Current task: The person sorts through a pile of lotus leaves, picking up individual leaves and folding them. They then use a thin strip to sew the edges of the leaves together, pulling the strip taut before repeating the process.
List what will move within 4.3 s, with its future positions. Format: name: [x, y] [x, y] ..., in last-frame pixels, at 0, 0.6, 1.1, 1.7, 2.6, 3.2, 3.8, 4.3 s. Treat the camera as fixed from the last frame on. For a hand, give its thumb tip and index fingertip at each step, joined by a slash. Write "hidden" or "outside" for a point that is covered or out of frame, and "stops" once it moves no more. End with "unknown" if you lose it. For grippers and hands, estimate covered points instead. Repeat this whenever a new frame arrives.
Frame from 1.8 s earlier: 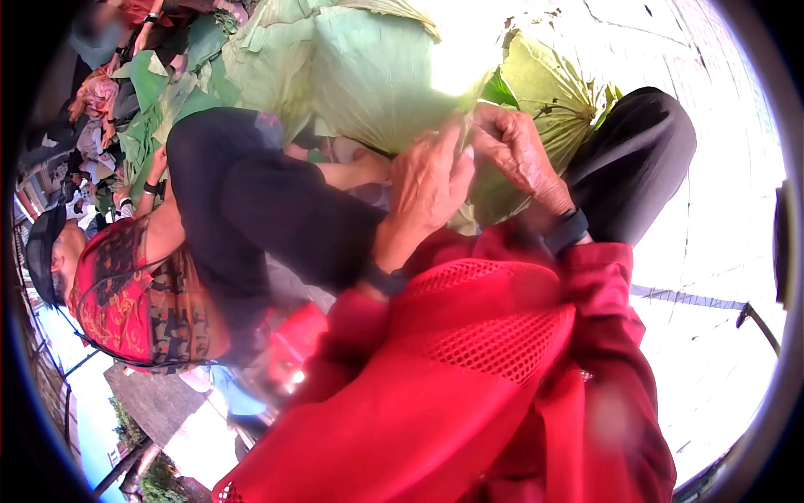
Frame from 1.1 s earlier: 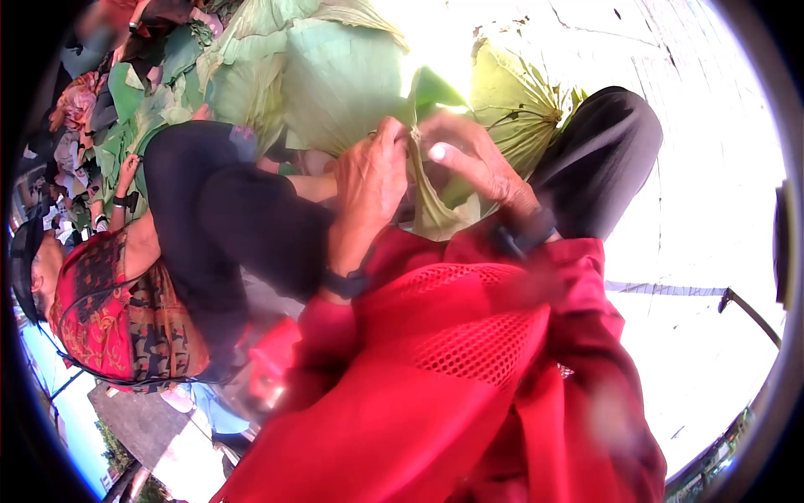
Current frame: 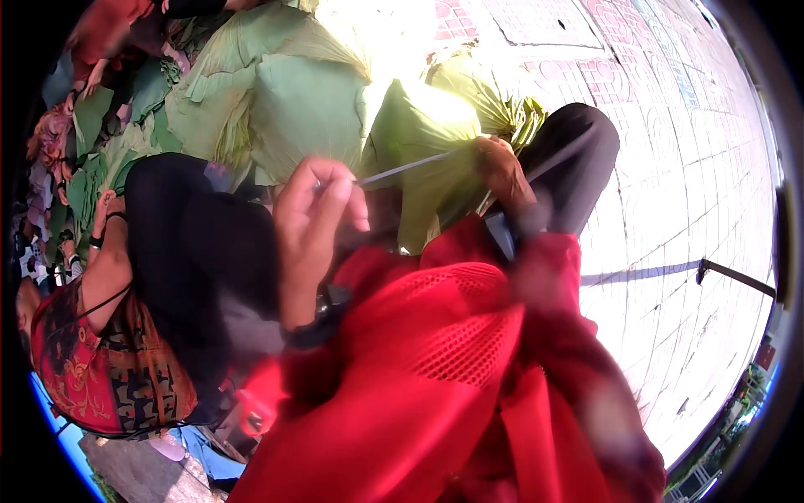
folded yellow-green lotus leaf: [427, 148] [450, 139] [451, 148] [450, 137] [443, 145] stops
thin gray sewing strip: [408, 166] [444, 176] [412, 163] [415, 159] [403, 136] [384, 144] [389, 148] [389, 148]
left hand: [346, 180]/[348, 183] [366, 201]/[370, 204] [302, 206]/[312, 209] [323, 186]/[334, 190] [333, 147]/[344, 151] [323, 154]/[337, 155] [322, 157]/[336, 158] [336, 151]/[348, 152]
right hand: [475, 149]/[471, 144] [502, 133]/[505, 124] [523, 135]/[519, 116] [513, 114]/[516, 108] [470, 151]/[460, 153] [447, 172]/[431, 187] [449, 186]/[448, 189] [447, 195]/[440, 191]

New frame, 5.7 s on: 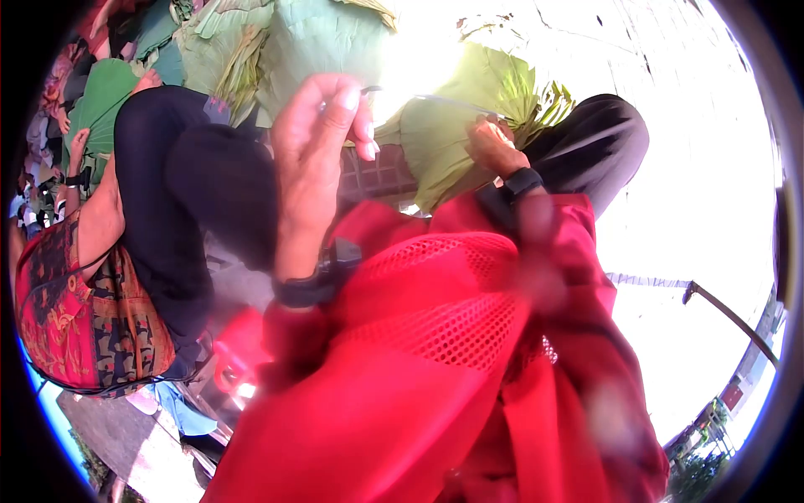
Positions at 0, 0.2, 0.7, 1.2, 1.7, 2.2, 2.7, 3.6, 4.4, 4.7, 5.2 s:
thin gray sewing strip: [437, 99] [424, 79] [419, 59] [396, 82] [481, 125] [489, 116] [481, 101] [511, 107] [518, 108] [507, 103] [503, 109]
folded blue-green lotus leaf: [337, 48] [337, 48] [337, 48] [337, 48] [337, 48] [337, 48] [326, 37] [424, 38] [467, 96] [463, 82] [463, 102]
left hand: [353, 90]/[364, 95] [322, 68]/[333, 71] [284, 50]/[294, 51] [308, 79]/[313, 85] [397, 144]/[394, 144] [322, 118]/[325, 125] [315, 131]/[328, 142] [398, 108]/[409, 124] [385, 102]/[378, 105] [372, 102]/[381, 97] [392, 115]/[400, 108]
right hand: [465, 146]/[471, 140] [467, 148]/[471, 142] [501, 120]/[502, 116] [500, 108]/[493, 115] [412, 161]/[409, 166] [426, 127]/[425, 126] [418, 104]/[421, 120] [452, 85]/[440, 91] [468, 81]/[448, 87] [434, 109]/[421, 123] [421, 115]/[413, 126]

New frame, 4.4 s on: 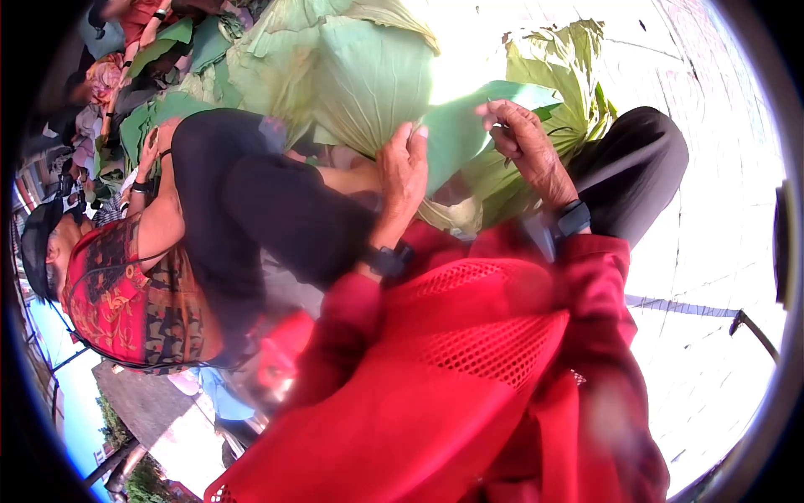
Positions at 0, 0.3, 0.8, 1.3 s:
thin gray sewing strip: [553, 131] [538, 128] [536, 133] [539, 135]
left hand: [423, 130]/[418, 131] [411, 130]/[420, 124] [429, 142]/[437, 134] [430, 139]/[435, 132]
right hand: [501, 106]/[484, 112] [466, 137]/[457, 150] [456, 142]/[451, 152] [461, 142]/[456, 151]

